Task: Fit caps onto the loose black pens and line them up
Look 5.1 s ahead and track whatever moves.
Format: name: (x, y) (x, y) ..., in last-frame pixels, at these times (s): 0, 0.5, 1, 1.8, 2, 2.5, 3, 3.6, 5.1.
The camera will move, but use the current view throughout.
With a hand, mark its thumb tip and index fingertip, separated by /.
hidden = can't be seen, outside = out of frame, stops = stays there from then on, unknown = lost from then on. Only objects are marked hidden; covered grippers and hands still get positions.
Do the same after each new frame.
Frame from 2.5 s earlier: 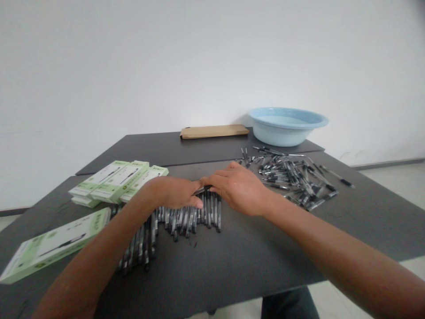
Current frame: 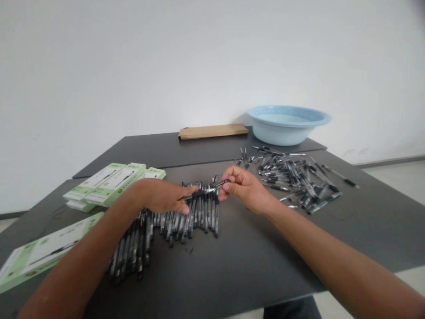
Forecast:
black gel pen: (198, 193) (199, 195) (200, 198) (202, 198) (200, 199) (198, 202) (197, 209) (201, 206) hidden
clear and black pen cap: (222, 183) (219, 188) (216, 193) (218, 193) (218, 193) (217, 198) (216, 205) (220, 202) hidden
left hand: (191, 210)/(196, 187) (192, 212)/(198, 189) (193, 215)/(198, 191) (192, 216)/(197, 192) (190, 214)/(196, 190) (184, 215)/(193, 190) (181, 217)/(193, 195) (187, 218)/(196, 197) (187, 212)/(188, 176)
right hand: (222, 185)/(226, 181) (220, 191)/(222, 187) (216, 198)/(218, 194) (217, 198)/(218, 193) (217, 199)/(218, 194) (215, 204)/(217, 197) (217, 209)/(218, 204) (219, 211)/(214, 200) (191, 190)/(189, 189)

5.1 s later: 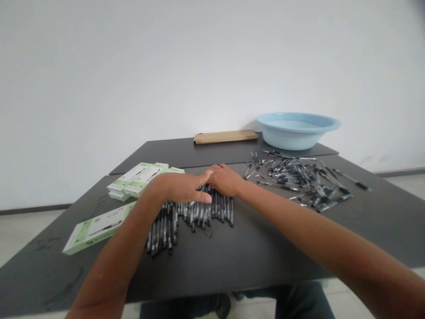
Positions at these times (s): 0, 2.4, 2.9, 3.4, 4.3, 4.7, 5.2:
left hand: (210, 198)/(209, 172) (216, 208)/(216, 188) unknown
right hand: (210, 185)/(207, 184) (270, 161)/(268, 161) (260, 170)/(255, 169) (262, 170)/(258, 170) (233, 185)/(234, 185) (229, 192)/(224, 186) (249, 167)/(244, 164)

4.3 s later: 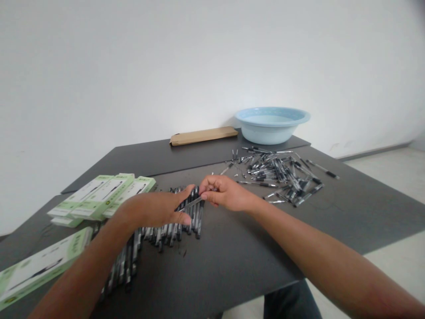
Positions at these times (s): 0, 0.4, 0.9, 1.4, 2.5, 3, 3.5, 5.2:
clear pen barrel with black grip: (193, 202) (193, 201) (187, 203) (187, 209) (189, 209) (191, 209) (188, 208) (179, 198)
thin black ink refill: hidden hidden hidden hidden hidden hidden (237, 148) (206, 175)
left hand: (190, 219)/(191, 189) (192, 220)/(189, 217) (184, 216)/(189, 188) (183, 222)/(192, 192) (182, 223)/(190, 198) (181, 223)/(190, 202) (181, 223)/(188, 203) (174, 215)/(167, 218)
right hand: (201, 197)/(203, 196) (195, 208)/(188, 201) (225, 169)/(221, 166) (214, 188)/(207, 187) (237, 153)/(242, 151) (232, 160)/(235, 159) (239, 151)/(238, 148) (216, 163)/(213, 167)

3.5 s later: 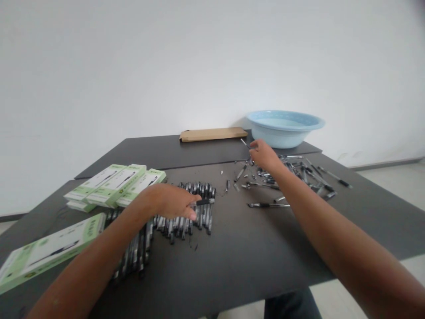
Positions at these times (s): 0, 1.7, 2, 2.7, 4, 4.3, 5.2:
clear pen barrel with black grip: (202, 202) (193, 192) (193, 192) (192, 191) (191, 190) stops
thin black ink refill: (250, 148) (226, 171) (226, 171) (226, 171) (220, 178) stops
left hand: (196, 216)/(201, 198) (188, 208)/(181, 210) (188, 207)/(179, 208) (188, 207)/(184, 208) (189, 208)/(180, 210) (187, 207)/(178, 211) (187, 206)/(173, 211)
right hand: (252, 152)/(251, 148) (237, 159)/(232, 164) (237, 159)/(232, 164) (236, 160)/(232, 164) (229, 174)/(221, 174) (226, 180)/(219, 176) (240, 173)/(236, 174)

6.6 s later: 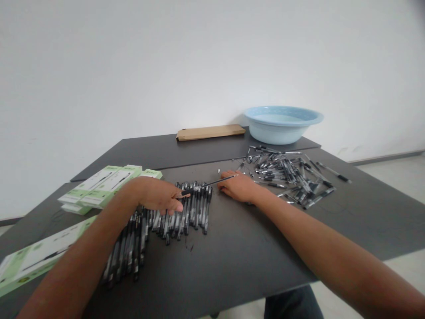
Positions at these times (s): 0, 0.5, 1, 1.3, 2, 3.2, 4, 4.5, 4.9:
clear pen barrel with black grip: (186, 191) (186, 192) (185, 191) (184, 188) stops
thin black ink refill: (217, 182) (217, 182) (217, 181) (212, 177) (209, 173) (209, 172) (209, 173) (208, 175) (206, 176)
small silver pen tip: hidden hidden (231, 173) (230, 171) (227, 165) (227, 164) (229, 164) (226, 167) (224, 169)
right hand: (223, 190)/(222, 191) (227, 185)/(224, 183) (229, 170)/(229, 175) (228, 169)/(227, 169) (231, 164)/(225, 164) (231, 162)/(224, 163) (230, 160)/(232, 162) (228, 162)/(230, 167) (224, 165)/(227, 168)

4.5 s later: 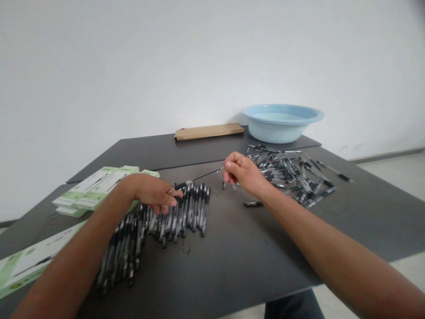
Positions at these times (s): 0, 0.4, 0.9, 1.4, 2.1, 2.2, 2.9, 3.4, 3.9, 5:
clear pen barrel with black grip: (179, 186) (180, 187) (181, 189) (183, 190) (183, 191) (183, 191) (186, 193) (190, 195) stops
thin black ink refill: (205, 175) (203, 177) (203, 180) (201, 183) (201, 185) (201, 185) (200, 190) (201, 192) hidden hidden
small silver pen tip: (224, 167) (221, 169) (219, 173) (215, 178) (214, 179) (213, 180) (209, 187) (208, 189) (207, 191) (204, 194)
left hand: (182, 207)/(169, 218) (181, 207)/(170, 218) (180, 208)/(183, 202) (181, 207)/(181, 206) (181, 208)/(183, 202) (181, 208)/(185, 200) (183, 209)/(184, 206) (184, 211)/(173, 220) stops
right hand: (225, 163)/(228, 167) (222, 165)/(225, 169) (216, 175)/(217, 172) (214, 179)/(216, 177) (213, 181)/(214, 179) (213, 182)/(214, 179) (210, 189)/(210, 188) (208, 193)/(208, 191) (208, 194)/(206, 192) (205, 196)/(206, 195)

